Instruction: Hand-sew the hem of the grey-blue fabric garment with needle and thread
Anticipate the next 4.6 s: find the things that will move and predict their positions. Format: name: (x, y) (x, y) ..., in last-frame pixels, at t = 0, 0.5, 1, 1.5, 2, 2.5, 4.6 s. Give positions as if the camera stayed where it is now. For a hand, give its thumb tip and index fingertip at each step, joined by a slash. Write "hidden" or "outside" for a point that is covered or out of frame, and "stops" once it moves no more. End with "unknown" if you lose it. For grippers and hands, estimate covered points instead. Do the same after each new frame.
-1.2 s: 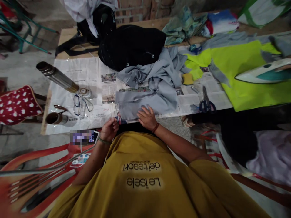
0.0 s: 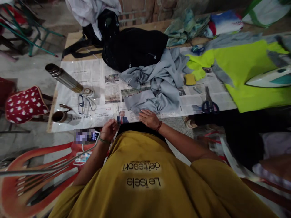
dark blue-handled scissors: (209, 103) (209, 103) (209, 103) (209, 103) (209, 103) (209, 103) (207, 118)
left hand: (116, 119)/(114, 122) (112, 115)/(111, 119) (115, 115)/(115, 116) (115, 112)/(112, 104) (149, 114)/(150, 115) (151, 116)/(152, 119) (150, 116)/(153, 115)
right hand: (140, 120)/(137, 118) (150, 112)/(147, 111) (153, 114)/(149, 112) (152, 114)/(149, 112) (152, 113)/(149, 111) (152, 113)/(149, 111) (199, 119)/(202, 120)

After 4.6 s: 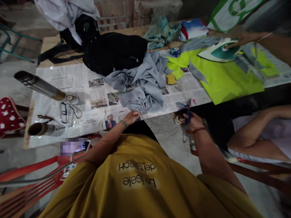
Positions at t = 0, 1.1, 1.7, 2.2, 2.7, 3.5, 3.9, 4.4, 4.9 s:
dark blue-handled scissors: (187, 113) (153, 128) (153, 128) (153, 128) (155, 128) (176, 99) stops
left hand: (138, 117)/(141, 116) (138, 117)/(141, 114) (139, 118)/(141, 113) (139, 118)/(141, 115) (138, 119)/(141, 114) (139, 118)/(141, 115) (138, 121)/(135, 108) (133, 123)/(130, 108) (132, 119)/(129, 109)
right hand: (182, 115)/(184, 115) (152, 131)/(151, 130) (151, 130)/(150, 129) (151, 131)/(150, 129) (154, 132)/(152, 128) (178, 101)/(178, 99) (135, 123)/(133, 110) (130, 124)/(128, 116) (132, 120)/(130, 118)

